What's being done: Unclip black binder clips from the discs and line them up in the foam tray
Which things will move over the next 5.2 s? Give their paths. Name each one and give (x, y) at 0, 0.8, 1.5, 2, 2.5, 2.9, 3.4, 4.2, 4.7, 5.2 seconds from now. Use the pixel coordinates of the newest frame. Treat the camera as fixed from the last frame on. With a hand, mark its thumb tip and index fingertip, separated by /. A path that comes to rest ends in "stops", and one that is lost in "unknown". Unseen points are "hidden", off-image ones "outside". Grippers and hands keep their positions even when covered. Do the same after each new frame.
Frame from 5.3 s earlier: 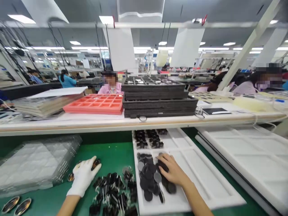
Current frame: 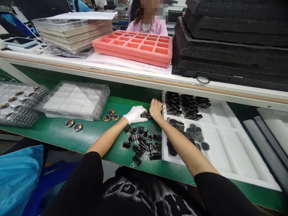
dark grey disc: (144, 115) (142, 115) (144, 114) (144, 114) (147, 116) (147, 117) (143, 109) (151, 110) (220, 113) (221, 106)
black binder clip: (149, 116) (144, 113) (140, 113) (140, 114) (142, 116) (144, 116) (140, 109) (147, 110) (213, 111) (215, 105)
black binder clip: hidden (159, 131) (151, 116) (151, 116) (152, 117) (151, 117) (147, 109) (155, 110) (227, 115) (225, 107)
left hand: (147, 119)/(146, 112) (143, 118)/(145, 105) (144, 117)/(141, 107) (143, 118)/(142, 112) (146, 120)/(143, 114) (148, 120)/(145, 114) (138, 103)/(139, 108) (135, 100)/(141, 105) (141, 102)/(142, 107) (142, 102)/(142, 106)
right hand: (153, 100)/(152, 100) (160, 134)/(159, 131) (155, 113)/(151, 114) (146, 101)/(148, 98) (152, 100)/(151, 100) (152, 100)/(150, 100) (147, 111)/(146, 109) (154, 112)/(153, 109) (225, 113)/(223, 118) (218, 106)/(219, 104)

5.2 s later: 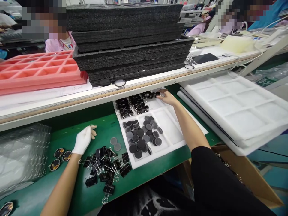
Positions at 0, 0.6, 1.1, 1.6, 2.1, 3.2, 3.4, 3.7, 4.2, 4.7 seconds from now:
dark grey disc: (113, 141) (113, 141) (113, 141) (113, 141) (114, 145) (92, 137) (95, 134) stops
black binder clip: hidden hidden hidden hidden hidden hidden (97, 155) (97, 139) (106, 127) (103, 133)
left hand: (90, 126)/(96, 128) (85, 129)/(93, 130) (75, 157)/(70, 150) (88, 148)/(87, 149) (81, 131)/(86, 127) (99, 136)/(94, 126) (100, 135)/(94, 127) (98, 135)/(93, 126) (98, 136)/(94, 131) (100, 137)/(95, 133)

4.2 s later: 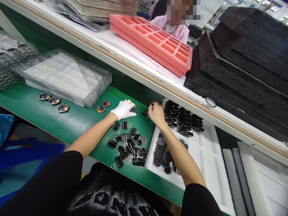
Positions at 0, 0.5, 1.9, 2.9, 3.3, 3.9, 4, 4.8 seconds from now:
dark grey disc: (133, 110) (133, 111) (134, 114) (138, 114) (138, 114) (141, 114) (141, 114) (139, 111)
black binder clip: (146, 113) (141, 115) (136, 111) (134, 113) (134, 112) (137, 113) (137, 112) (135, 110)
black binder clip: hidden hidden (134, 124) (144, 116) (144, 117) (144, 116) (144, 115) (143, 112)
left hand: (135, 114)/(134, 107) (136, 116)/(134, 109) (134, 109)/(137, 103) (137, 117)/(137, 110) (137, 118)/(136, 111) (139, 118)/(139, 111) (138, 118)/(139, 110) (134, 100)/(131, 107)
right hand: (150, 107)/(150, 105) (143, 101)/(142, 100) (129, 121)/(134, 111) (149, 102)/(148, 103) (147, 100)/(145, 102) (149, 101)/(147, 102) (150, 101)/(147, 101) (138, 112)/(140, 108)

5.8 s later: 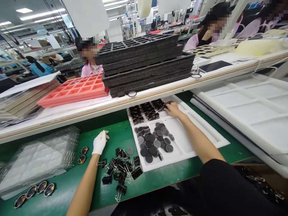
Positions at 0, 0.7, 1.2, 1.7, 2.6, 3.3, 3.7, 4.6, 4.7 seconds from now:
round black and copper part: (84, 151) (85, 151) (102, 147) (122, 135) hidden hidden hidden hidden hidden
dark grey disc: hidden hidden hidden (132, 125) (121, 134) (122, 130) (117, 133) (120, 135) (121, 135)
left hand: (104, 131)/(108, 134) (86, 156)/(83, 151) (102, 151)/(93, 144) (124, 138)/(121, 133) (124, 136)/(122, 132) (125, 133)/(120, 126) (119, 135)/(116, 130) (121, 139)/(120, 133) (123, 138)/(121, 133)
right hand: (165, 108)/(164, 106) (164, 109)/(165, 105) (159, 136)/(156, 133) (131, 128)/(130, 124) (123, 133)/(120, 132) (127, 129)/(129, 133) (122, 132)/(125, 130) (120, 121)/(122, 119) (120, 120)/(121, 119)

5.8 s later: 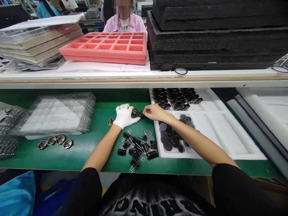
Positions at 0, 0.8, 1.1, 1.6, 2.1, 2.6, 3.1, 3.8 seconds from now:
left hand: (138, 118)/(133, 108) (135, 115)/(133, 109) (135, 115)/(133, 109) (135, 116)/(134, 110) (137, 116)/(136, 110) (138, 116)/(137, 109) (128, 103)/(130, 113) (137, 114)/(135, 112)
right hand: (144, 113)/(143, 115) (141, 106)/(145, 107) (137, 97)/(139, 97) (139, 100)/(140, 99) (140, 100)/(140, 100) (140, 99)/(140, 99) (136, 116)/(136, 113) (137, 117)/(137, 116)

